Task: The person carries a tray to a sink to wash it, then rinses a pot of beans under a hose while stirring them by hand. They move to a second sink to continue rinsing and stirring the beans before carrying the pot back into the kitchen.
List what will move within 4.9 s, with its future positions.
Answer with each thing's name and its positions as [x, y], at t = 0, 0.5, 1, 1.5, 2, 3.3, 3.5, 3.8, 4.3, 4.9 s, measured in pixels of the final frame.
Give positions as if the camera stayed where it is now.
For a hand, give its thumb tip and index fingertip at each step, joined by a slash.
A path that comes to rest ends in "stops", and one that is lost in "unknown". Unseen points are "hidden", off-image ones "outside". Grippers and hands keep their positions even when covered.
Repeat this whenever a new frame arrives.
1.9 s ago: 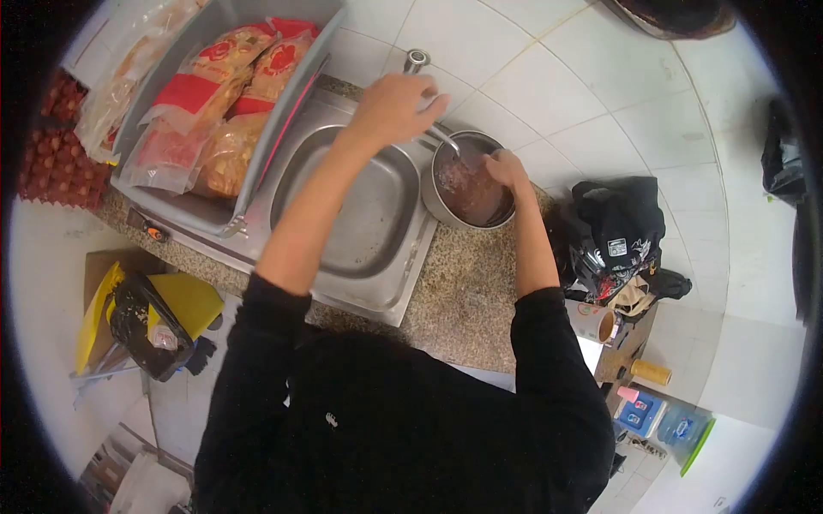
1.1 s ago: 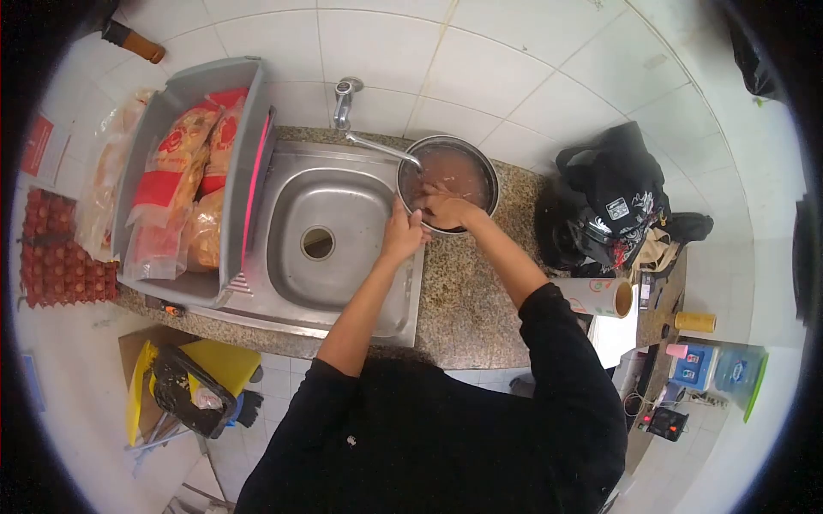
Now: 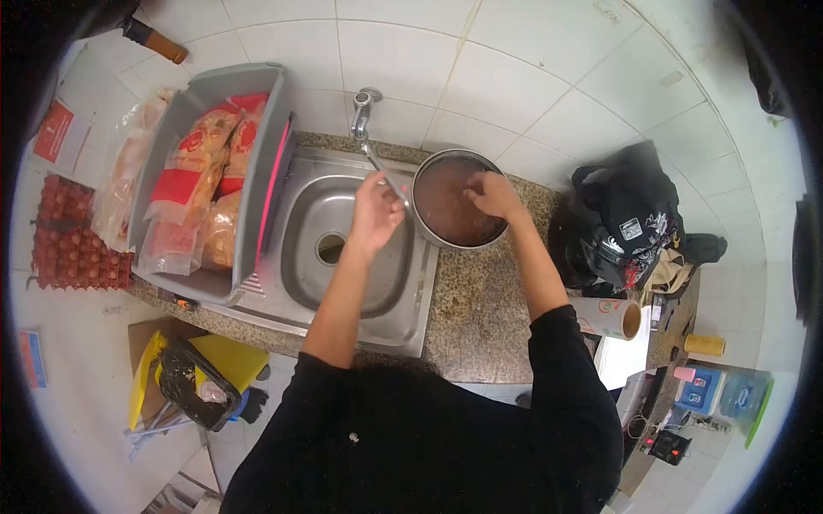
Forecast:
chrome swivel faucet spout: [386, 175] [357, 187] stops
left hand: [384, 170]/[397, 180] [335, 222]/[324, 214] [380, 272]/[372, 261] [396, 267]/[389, 256] [426, 220]/[414, 215] [429, 216]/[408, 208] stops
right hand: [470, 189]/[474, 179] [456, 172]/[469, 185] [450, 178]/[453, 189] [429, 188]/[455, 166] [438, 226]/[431, 220] [451, 227]/[446, 223] [473, 215]/[469, 213] [470, 173]/[477, 191] [450, 177]/[458, 184] [449, 179]/[454, 187]

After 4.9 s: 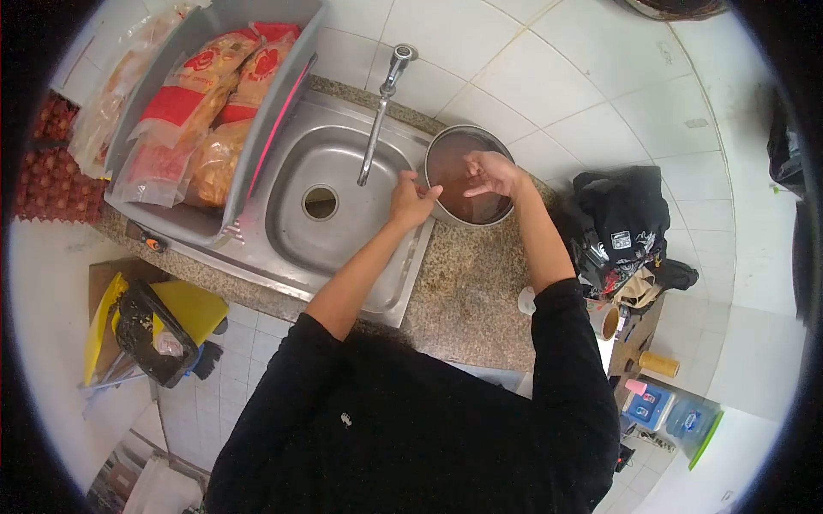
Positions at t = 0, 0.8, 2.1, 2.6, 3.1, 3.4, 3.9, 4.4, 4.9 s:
left hand: [439, 187]/[413, 172] [440, 187]/[414, 172] [435, 186]/[411, 171] [435, 187]/[413, 172] [437, 188]/[415, 174] [437, 186]/[413, 171] [407, 230]/[395, 221] [410, 240]/[401, 232] [409, 237]/[401, 231]
right hand: [467, 153]/[471, 162] [439, 157]/[460, 145] [452, 173]/[456, 147] [447, 194]/[443, 166] [451, 190]/[448, 163] [448, 185]/[444, 159] [477, 158]/[484, 158] [469, 153]/[481, 165] [461, 156]/[470, 166]

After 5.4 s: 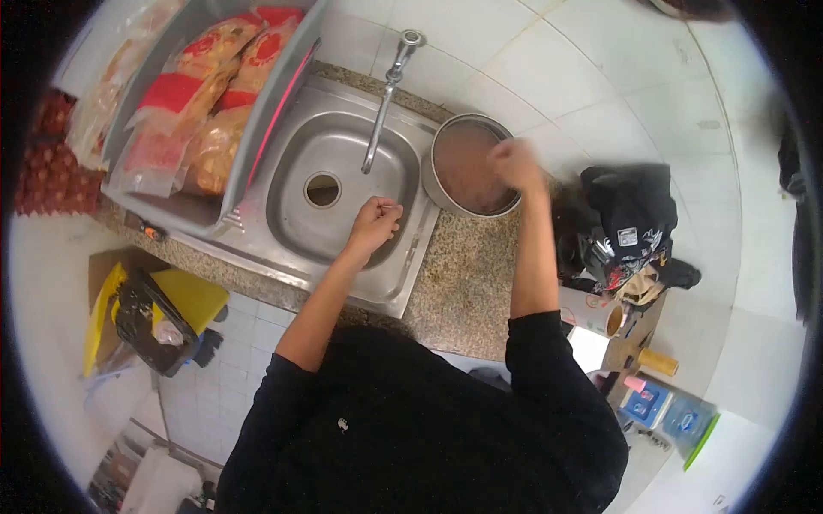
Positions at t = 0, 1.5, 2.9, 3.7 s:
round metal pot of beans: [473, 167] [359, 353] [147, 504] hidden
left hand: [401, 206]/[395, 202] [273, 382]/[276, 387] outside unknown
right hand: [499, 146]/[510, 144] [429, 343]/[454, 355] [129, 495]/[130, 491] unknown

